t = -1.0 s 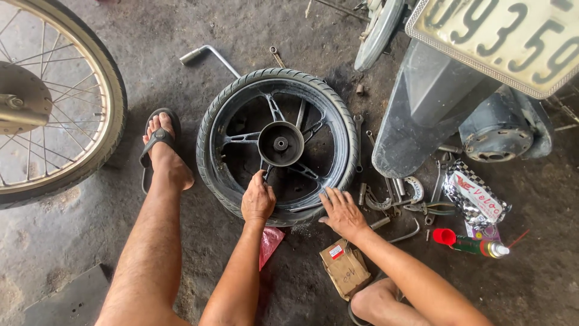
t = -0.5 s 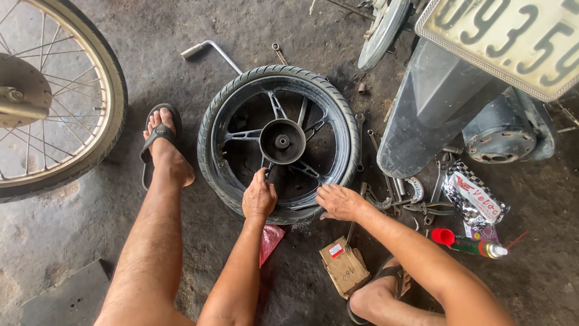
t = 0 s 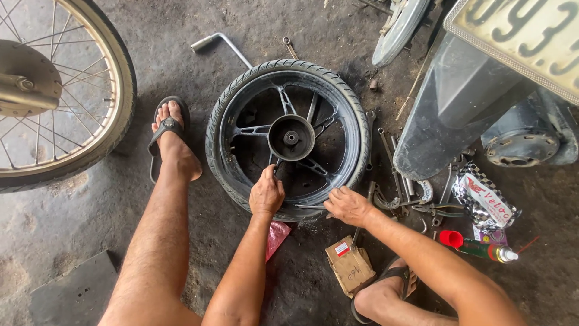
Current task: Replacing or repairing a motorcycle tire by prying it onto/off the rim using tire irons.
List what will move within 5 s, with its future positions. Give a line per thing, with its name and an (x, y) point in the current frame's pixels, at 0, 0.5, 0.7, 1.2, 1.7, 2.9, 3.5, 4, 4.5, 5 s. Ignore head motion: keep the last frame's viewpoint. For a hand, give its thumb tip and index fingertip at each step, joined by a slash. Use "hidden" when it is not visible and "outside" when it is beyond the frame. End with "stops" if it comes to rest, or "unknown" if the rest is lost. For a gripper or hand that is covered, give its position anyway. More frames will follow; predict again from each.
metal tire iron: (317, 207) (336, 239) (338, 235) (339, 225) (338, 213) (328, 207) (331, 208) (330, 200) hidden hidden
left hand: (279, 180)/(274, 166) (282, 181)/(278, 173) (291, 196)/(286, 190) (295, 228)/(295, 206) (310, 212)/(301, 187) (313, 211)/(300, 194) (317, 224)/(307, 192) (315, 217)/(305, 193) (309, 204)/(308, 185) (314, 218)/(302, 191)
right hand: (329, 215)/(335, 205) (336, 231)/(342, 232) (336, 235)/(343, 223) (344, 226)/(346, 220) (346, 214)/(342, 207) (341, 221)/(331, 203) (322, 227)/(330, 200) (335, 195)/(327, 190) (296, 146)/(300, 156) (320, 144)/(327, 150)

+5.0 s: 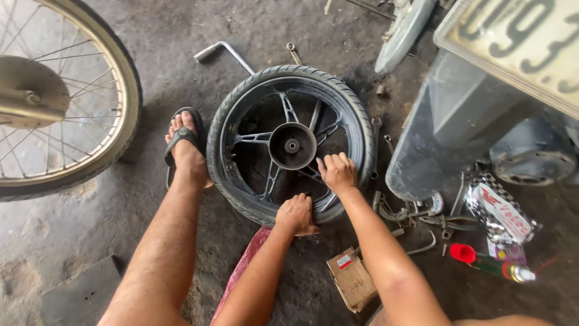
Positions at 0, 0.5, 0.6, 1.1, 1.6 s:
black alloy motorcycle wheel with tire: (291, 146) (297, 148) (299, 150) (298, 153) (294, 157)
metal tire iron: hidden hidden hidden (319, 226) (354, 253)
left hand: (317, 233)/(306, 205) (302, 237)/(300, 205) (298, 238)/(297, 205) (294, 241)/(292, 204) (296, 247)/(293, 206)
right hand: (323, 157)/(331, 163) (345, 181)/(346, 171) (341, 191)/(345, 172) (341, 208)/(353, 181) (369, 236)/(377, 224)

